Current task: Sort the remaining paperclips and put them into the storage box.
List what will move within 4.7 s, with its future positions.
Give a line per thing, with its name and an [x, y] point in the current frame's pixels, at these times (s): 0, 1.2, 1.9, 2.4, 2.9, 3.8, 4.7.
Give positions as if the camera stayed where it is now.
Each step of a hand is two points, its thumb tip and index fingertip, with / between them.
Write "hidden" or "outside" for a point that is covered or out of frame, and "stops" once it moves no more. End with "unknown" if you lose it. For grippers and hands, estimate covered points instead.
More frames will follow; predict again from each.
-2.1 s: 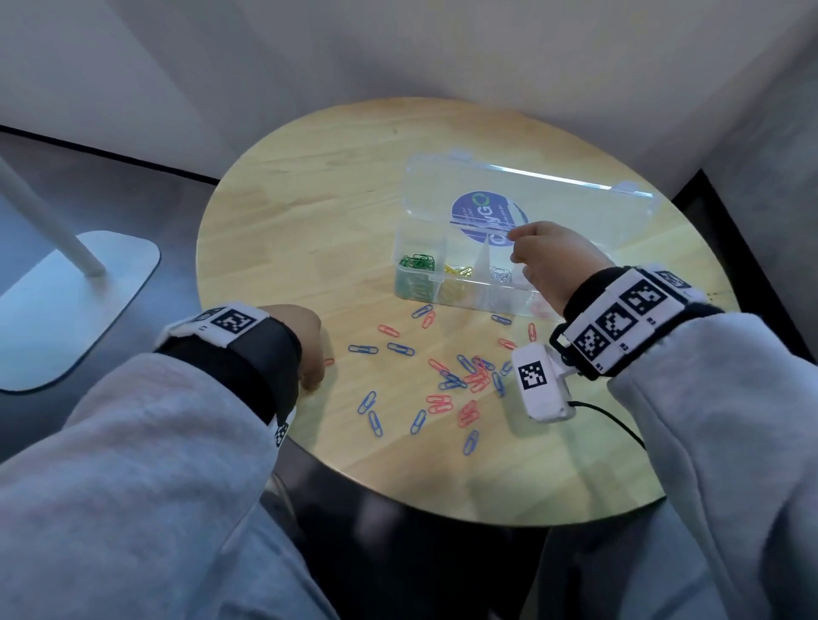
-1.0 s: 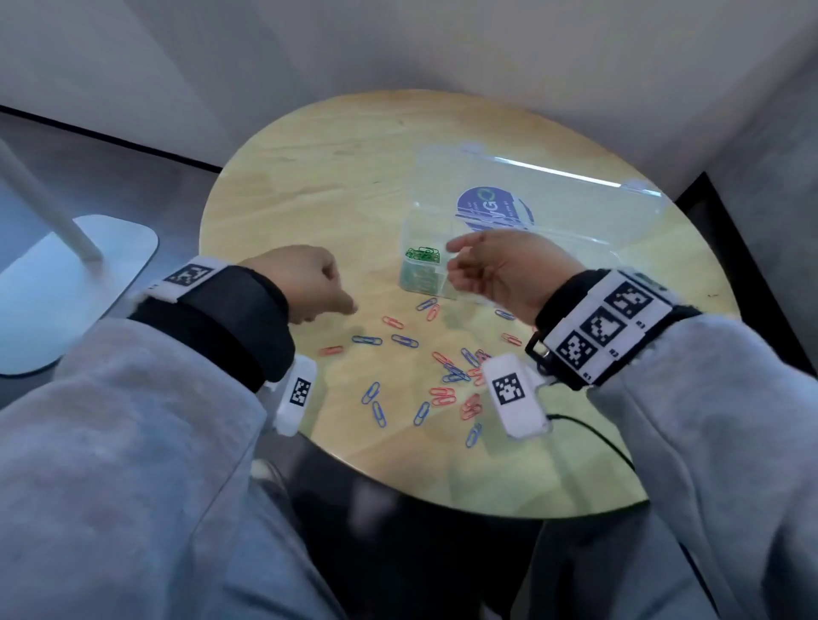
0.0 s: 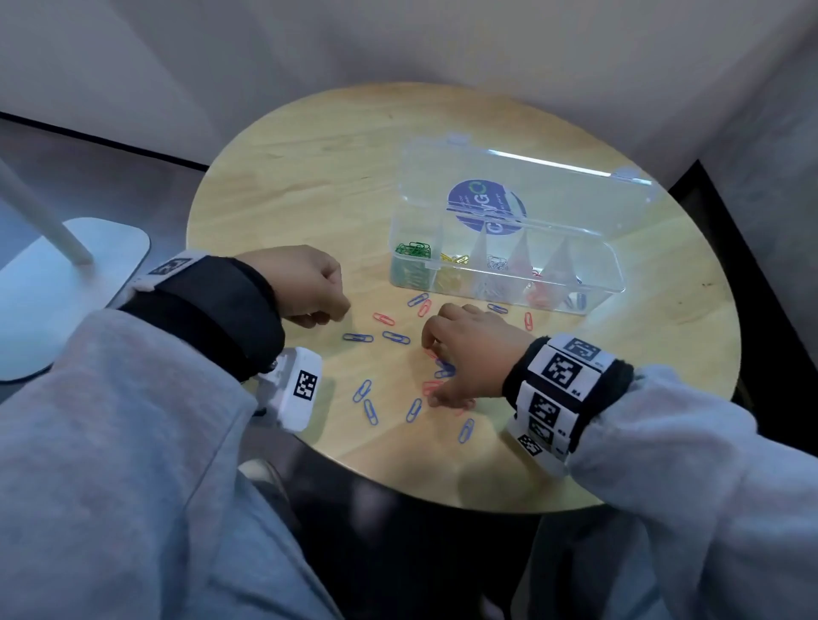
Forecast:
left hand: [340, 313]/[335, 304] [383, 322]/[380, 317] [445, 285]/[481, 280] [470, 350]/[462, 348] [472, 404]/[444, 374] [450, 392]/[442, 386] [453, 279]/[452, 268]
right hand: [424, 399]/[426, 347] [443, 372]/[440, 369] [598, 312]/[596, 311] [569, 358]/[587, 361] [533, 360]/[575, 365] [535, 364]/[545, 362] [542, 379]/[548, 375]

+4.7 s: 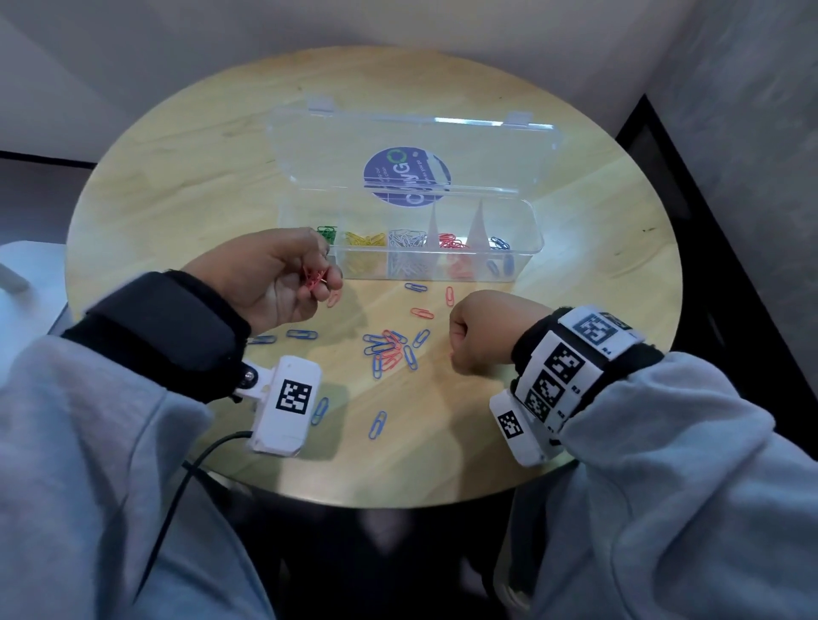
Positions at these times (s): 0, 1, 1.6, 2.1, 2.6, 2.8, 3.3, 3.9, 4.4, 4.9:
bunch of red paperclips: [314, 277] hidden hidden hidden [309, 294] [314, 293] [327, 292] [345, 291] hidden hidden
left hand: [321, 267]/[320, 255] [346, 287]/[340, 293] [332, 312]/[327, 303] [339, 313]/[336, 312] [339, 279]/[338, 284] [344, 313]/[339, 310] [337, 333]/[334, 335] [371, 288]/[358, 272] [393, 364]/[394, 337] [395, 366]/[384, 358]
right hand: [462, 357]/[464, 353] [458, 311]/[449, 296] [447, 317]/[458, 311] [444, 323]/[455, 317] [437, 271]/[440, 285] [424, 309]/[438, 312] [411, 325]/[421, 319] [425, 353]/[441, 349] [434, 327]/[454, 317] [431, 326]/[438, 313]

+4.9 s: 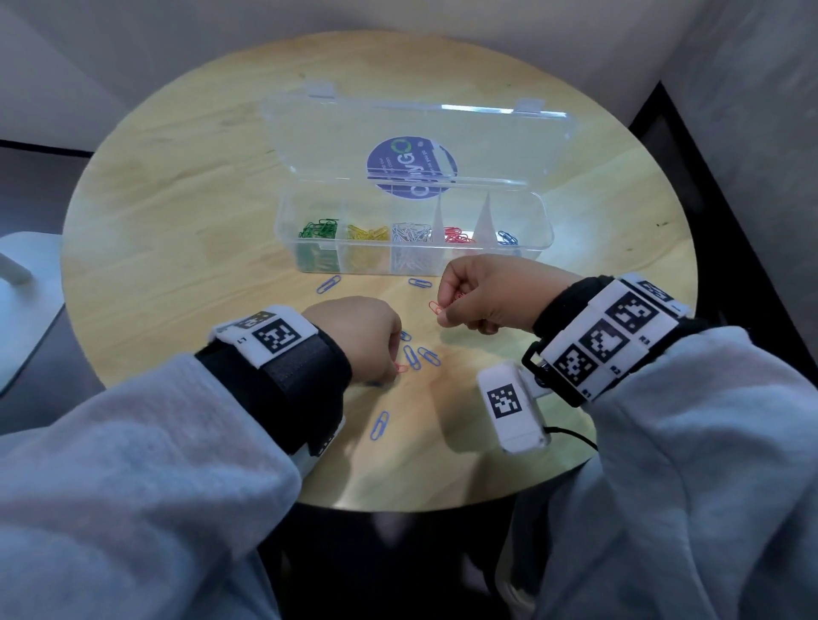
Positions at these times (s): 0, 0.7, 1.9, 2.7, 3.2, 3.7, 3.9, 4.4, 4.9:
bunch of red paperclips: hidden [350, 287] [422, 205] hidden hidden hidden hidden hidden hidden
bunch of red paperclips: hidden [468, 312] [497, 216] hidden hidden hidden hidden hidden hidden
bunch of blue paperclips: hidden hidden hidden hidden hidden hidden hidden [430, 299] [458, 298]
left hand: [398, 365]/[387, 357] [376, 287]/[371, 275] [405, 203]/[455, 184] [441, 181]/[465, 164] [331, 366]/[346, 321] [348, 360]/[366, 337] [352, 357]/[361, 351] [361, 368]/[362, 363] [367, 337]/[356, 314]
right hand: [436, 324]/[444, 311] [447, 300]/[437, 307] [503, 228]/[483, 196] [482, 285]/[491, 286] [427, 357]/[451, 348] [435, 350]/[439, 348] [437, 356]/[442, 352] [433, 311]/[425, 306] [424, 283]/[432, 286]

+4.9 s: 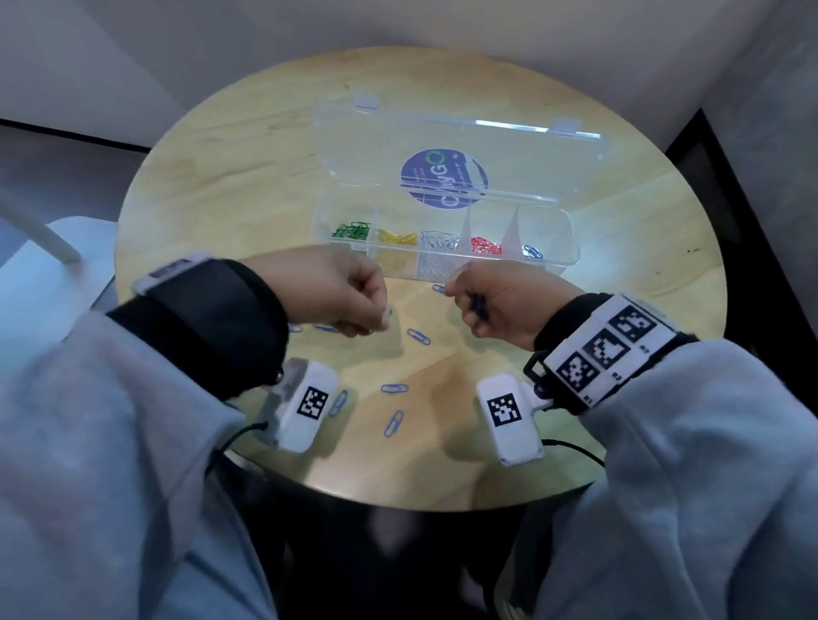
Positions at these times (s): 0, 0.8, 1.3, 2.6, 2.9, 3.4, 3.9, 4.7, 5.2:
bunch of blue paperclips: [479, 306] hidden hidden hidden hidden [463, 339] [459, 341] hidden hidden
left hand: [389, 335]/[380, 312] [346, 274]/[350, 265] [356, 306]/[365, 295] [287, 293]/[273, 300] [284, 331]/[283, 317] [294, 329]/[282, 331] [270, 280]/[258, 269] [307, 413]/[280, 388] [315, 392]/[304, 378]
right hand: [448, 289]/[455, 292] [462, 331]/[455, 326] [458, 352]/[459, 348] [424, 340]/[436, 332] [430, 338]/[426, 340] [434, 334]/[443, 323] [443, 318]/[438, 316] [381, 415]/[391, 389] [397, 408]/[407, 406]

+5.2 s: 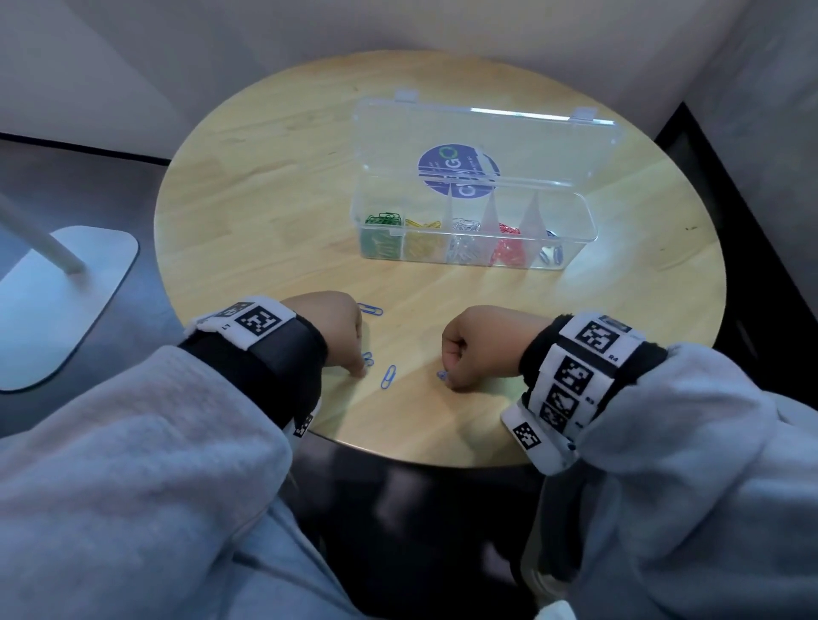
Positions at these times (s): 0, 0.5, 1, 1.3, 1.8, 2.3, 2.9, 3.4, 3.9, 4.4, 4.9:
bunch of blue paperclips: hidden hidden [346, 269] [335, 265] hidden hidden [364, 264] [361, 246] [396, 242] [482, 214] [555, 196]
bunch of blue paperclips: hidden [483, 328] [473, 313] hidden hidden hidden [529, 312] [517, 294] [574, 273] [636, 251] [598, 211]
left hand: [365, 368]/[351, 357] [361, 353]/[349, 353] [357, 255]/[341, 253] [374, 230]/[367, 248] [359, 297]/[374, 276] [366, 311]/[364, 308] [391, 261]/[382, 257] [371, 236]/[386, 215] [407, 225]/[436, 221] [462, 238]/[512, 196] [556, 192]/[586, 180]
right hand: [445, 377]/[454, 374] [452, 325]/[447, 308] [457, 290]/[457, 291] [424, 318]/[433, 317] [404, 380]/[394, 369] [441, 369]/[448, 361] [493, 295]/[523, 293] [480, 319]/[485, 308] [484, 342]/[490, 336] [627, 235]/[607, 224] [618, 188]/[588, 182]

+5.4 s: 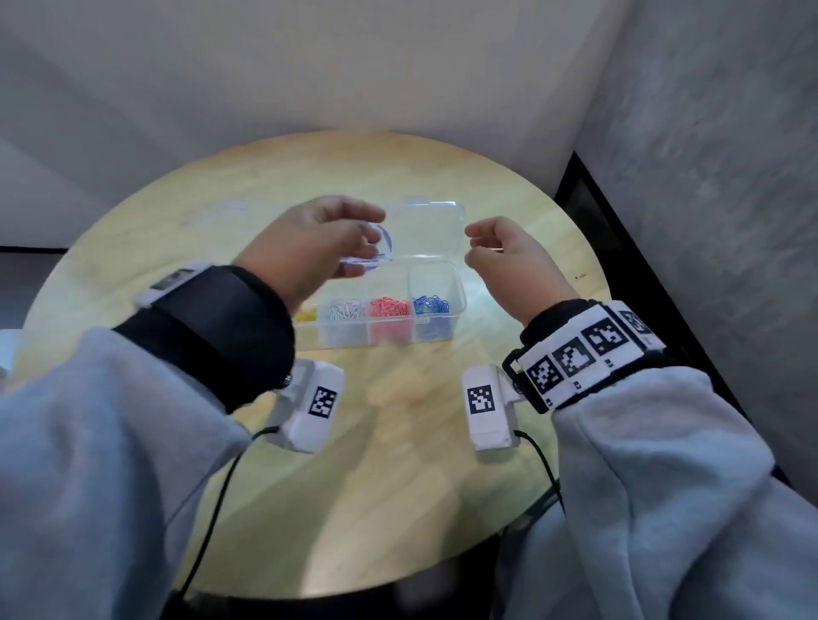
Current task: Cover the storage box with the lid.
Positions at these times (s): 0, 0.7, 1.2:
clear plastic storage box lid: [343, 230] [348, 283] [343, 299]
left hand: [359, 235]/[385, 215] [239, 317]/[263, 276] [230, 347]/[253, 321]
right hand: [473, 248]/[464, 227] [444, 315]/[422, 267] [434, 331]/[428, 317]

